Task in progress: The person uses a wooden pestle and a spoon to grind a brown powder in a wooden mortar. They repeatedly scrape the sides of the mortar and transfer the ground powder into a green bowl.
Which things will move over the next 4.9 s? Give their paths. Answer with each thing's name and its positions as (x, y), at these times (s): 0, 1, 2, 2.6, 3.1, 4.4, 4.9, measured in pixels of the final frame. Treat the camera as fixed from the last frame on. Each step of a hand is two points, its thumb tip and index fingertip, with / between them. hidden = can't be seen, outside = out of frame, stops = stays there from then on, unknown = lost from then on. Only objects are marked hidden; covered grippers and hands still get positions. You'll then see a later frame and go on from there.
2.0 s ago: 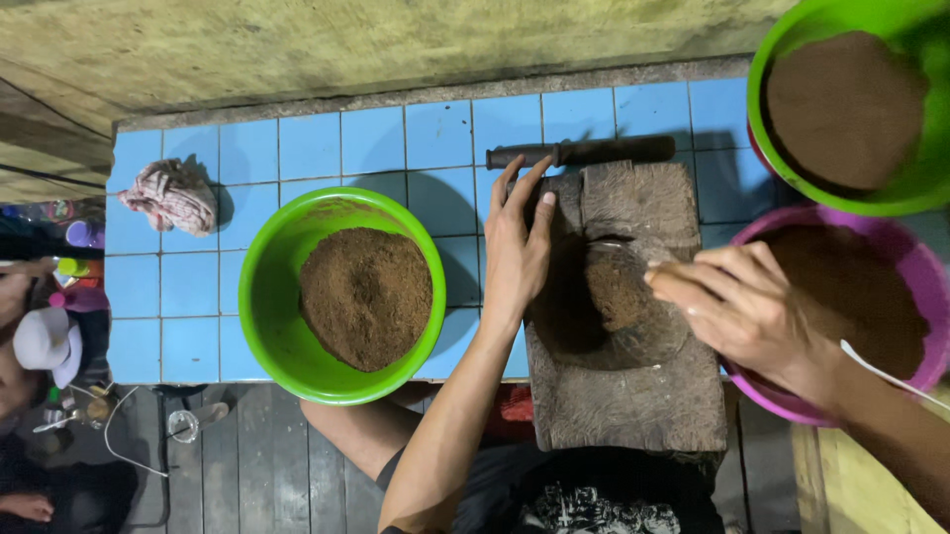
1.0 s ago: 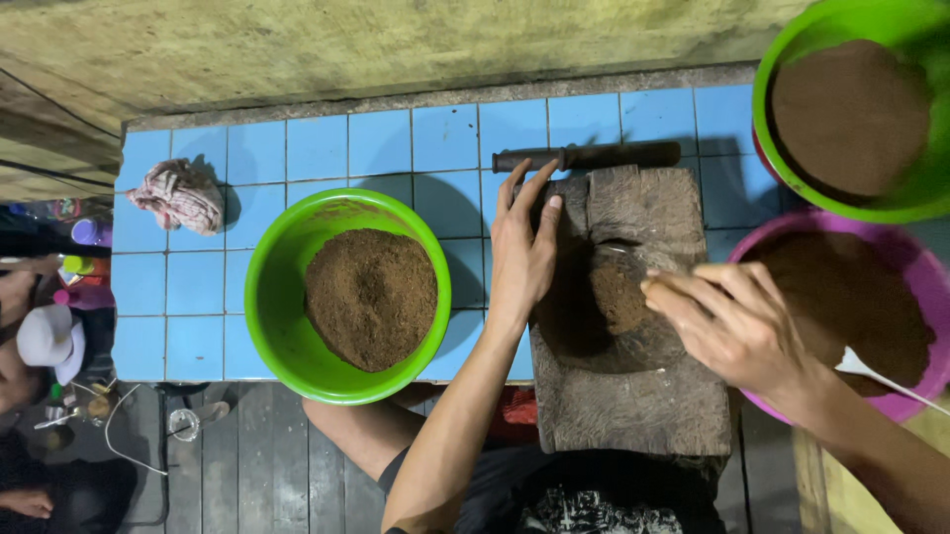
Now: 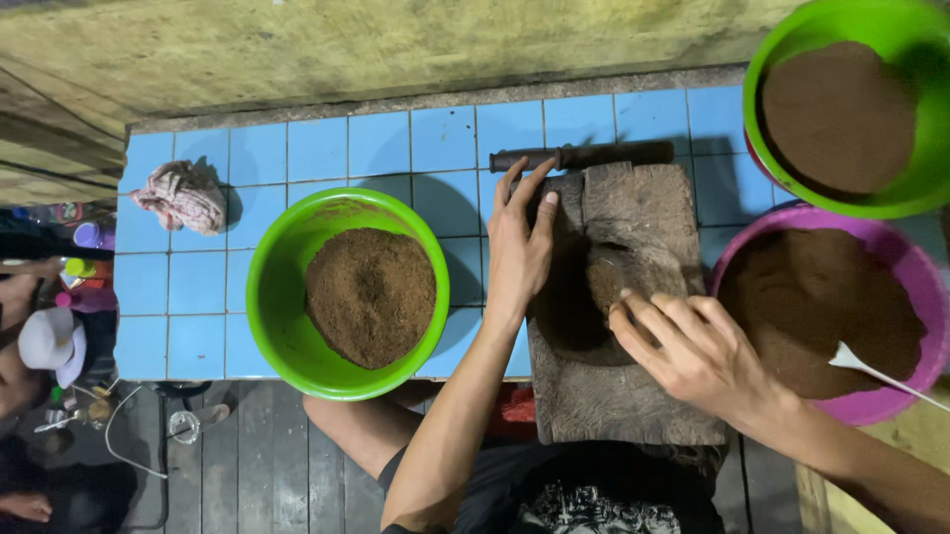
metal spoon: (623, 304) (671, 268) (655, 291) (657, 290) (654, 284) (649, 291) (636, 306)
right hand: (644, 322)/(617, 313) (692, 276)/(692, 262) (667, 306)/(675, 296) (664, 302)/(666, 298) (659, 289)/(668, 287) (668, 311)/(642, 293) (659, 318)/(641, 299)

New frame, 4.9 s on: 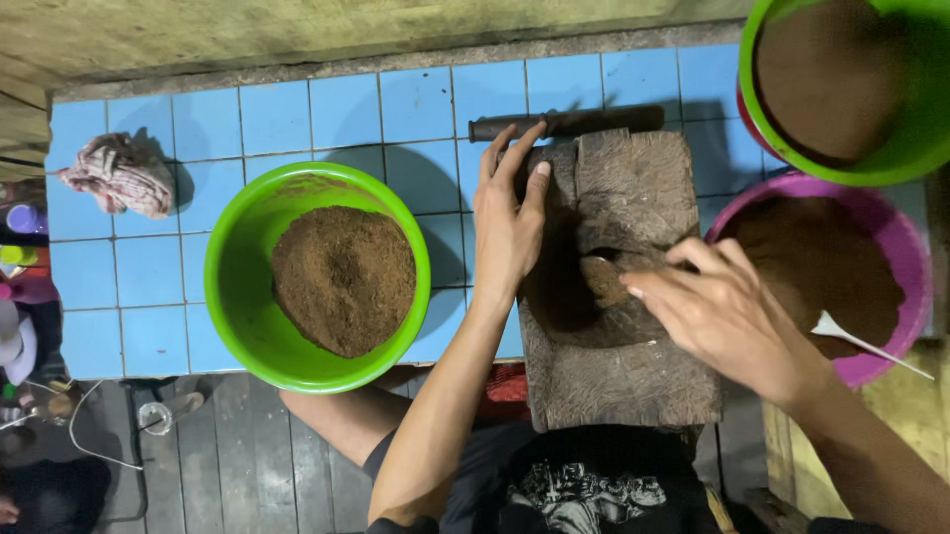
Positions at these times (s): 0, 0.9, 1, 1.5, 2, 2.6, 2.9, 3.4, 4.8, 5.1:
metal spoon: (629, 285) (647, 269) (641, 269) (667, 315) (677, 317) (694, 317) (712, 416) (720, 455) (658, 437) (645, 456)
right hand: (653, 296)/(635, 277) (638, 280)/(656, 275) (639, 287)/(642, 267) (661, 339)/(664, 318) (673, 334)/(678, 332) (712, 342)/(701, 321) (740, 467)/(714, 411) outside/(737, 472) (670, 489)/(672, 443) (675, 505)/(669, 475)

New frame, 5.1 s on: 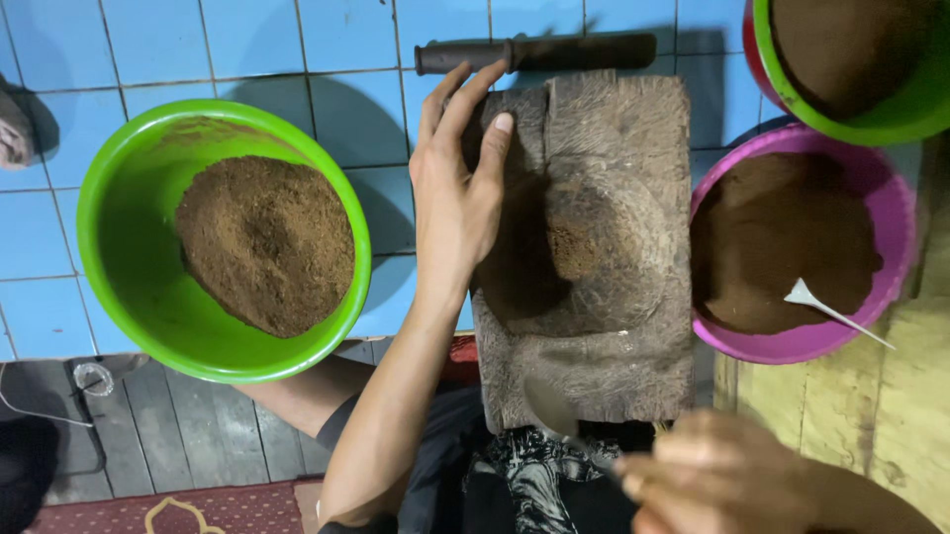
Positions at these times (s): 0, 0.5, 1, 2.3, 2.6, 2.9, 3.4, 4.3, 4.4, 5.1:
metal spoon: (606, 461) (574, 458) (587, 456) (586, 287) (596, 261) (571, 242) (592, 294) (600, 292) (614, 314) (596, 283)
left hand: (502, 118)/(500, 68) (498, 120)/(497, 70) (499, 119)/(502, 67) (496, 114)/(479, 48) (495, 115)/(483, 50) (491, 112)/(489, 56) stops
right hand: (634, 515)/(630, 485) (592, 510)/(599, 480) (592, 515)/(606, 483) (595, 286)/(566, 265) (599, 250)/(568, 239) (566, 236)/(542, 222) (587, 294)/(571, 281) (601, 289)/(589, 277) (607, 305)/(597, 286) (606, 277)/(606, 268)

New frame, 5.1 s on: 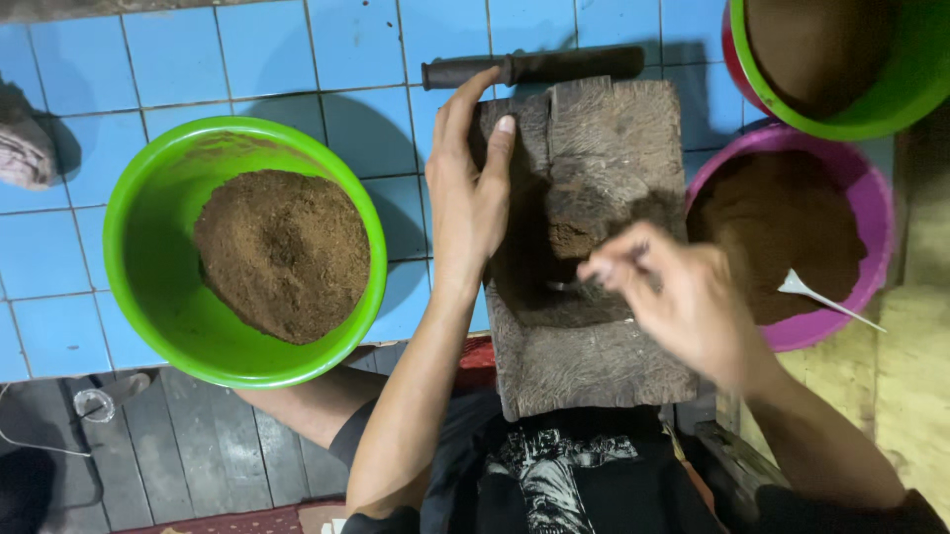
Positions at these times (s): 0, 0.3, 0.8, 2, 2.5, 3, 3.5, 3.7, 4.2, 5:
metal spoon: (601, 273) (602, 265) (626, 290) (649, 263) (662, 236) (632, 249) (629, 256) (637, 254) (628, 262) (568, 244)
left hand: (503, 125)/(495, 74) (499, 126)/(491, 74) (501, 125)/(492, 75) (500, 126)/(489, 72) (497, 125)/(488, 73) (499, 125)/(491, 71) (500, 123)/(491, 69) (499, 125)/(490, 71) (494, 125)/(485, 73) (486, 110)/(489, 70)
right hand: (610, 267)/(609, 259) (607, 256)/(603, 247) (623, 300)/(610, 283) (638, 305)/(649, 290) (683, 249)/(660, 233) (660, 261)/(626, 249) (659, 276)/(627, 259) (671, 275)/(636, 257) (651, 285)/(627, 262) (602, 264)/(569, 262)

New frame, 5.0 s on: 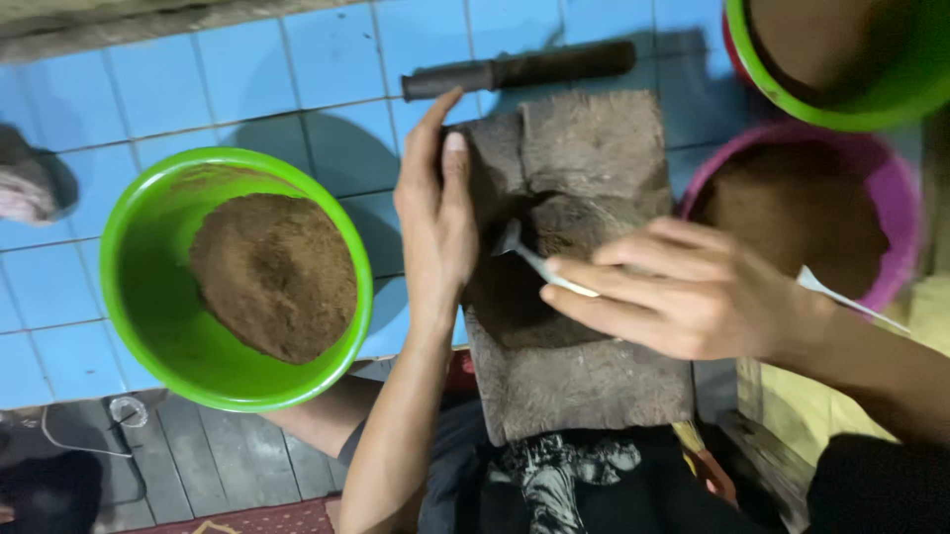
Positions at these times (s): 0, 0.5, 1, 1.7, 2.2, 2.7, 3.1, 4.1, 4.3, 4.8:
metal spoon: (549, 270) (532, 290) (552, 246) (564, 280) (589, 283) (574, 262) (562, 273) (624, 324) (625, 329) (566, 333)
right hand: (585, 290)/(550, 290) (567, 312)/(534, 312) (604, 236)/(545, 251) (558, 301)/(563, 283) (603, 280)/(610, 272) (578, 258)/(592, 253) (556, 279)/(558, 276) (628, 337)/(642, 310) (630, 343)/(652, 319) (557, 334)/(579, 319)

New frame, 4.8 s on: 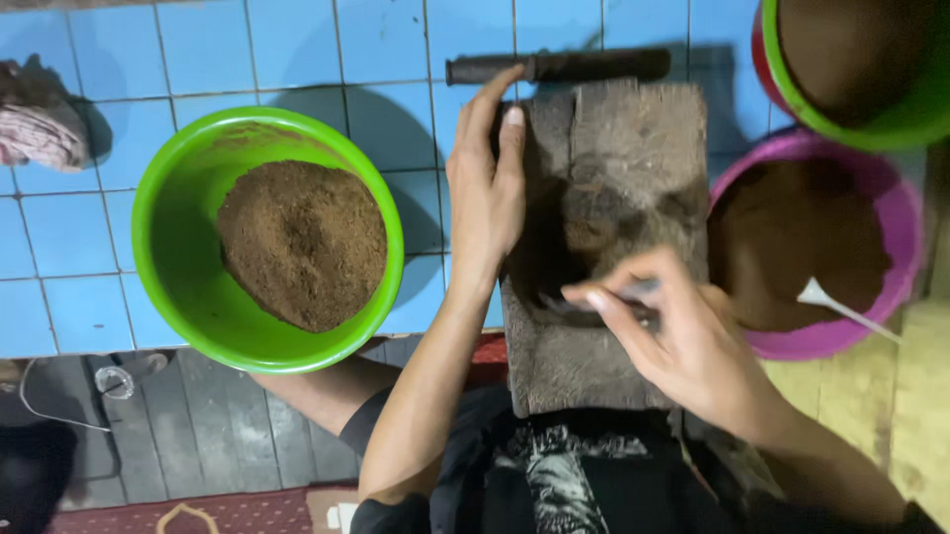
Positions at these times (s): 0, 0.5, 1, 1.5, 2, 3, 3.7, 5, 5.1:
metal spoon: (601, 304) (590, 250) (666, 315) (664, 260) (631, 254) (619, 269) (610, 249) (609, 277) (626, 276)
right hand: (593, 304)/(615, 292) (572, 249)/(587, 248) (667, 340)/(667, 288) (679, 282)/(669, 250) (645, 280)/(621, 253) (635, 290)/(616, 272) (622, 270)/(604, 246) (624, 302)/(605, 282) (645, 301)/(631, 282)

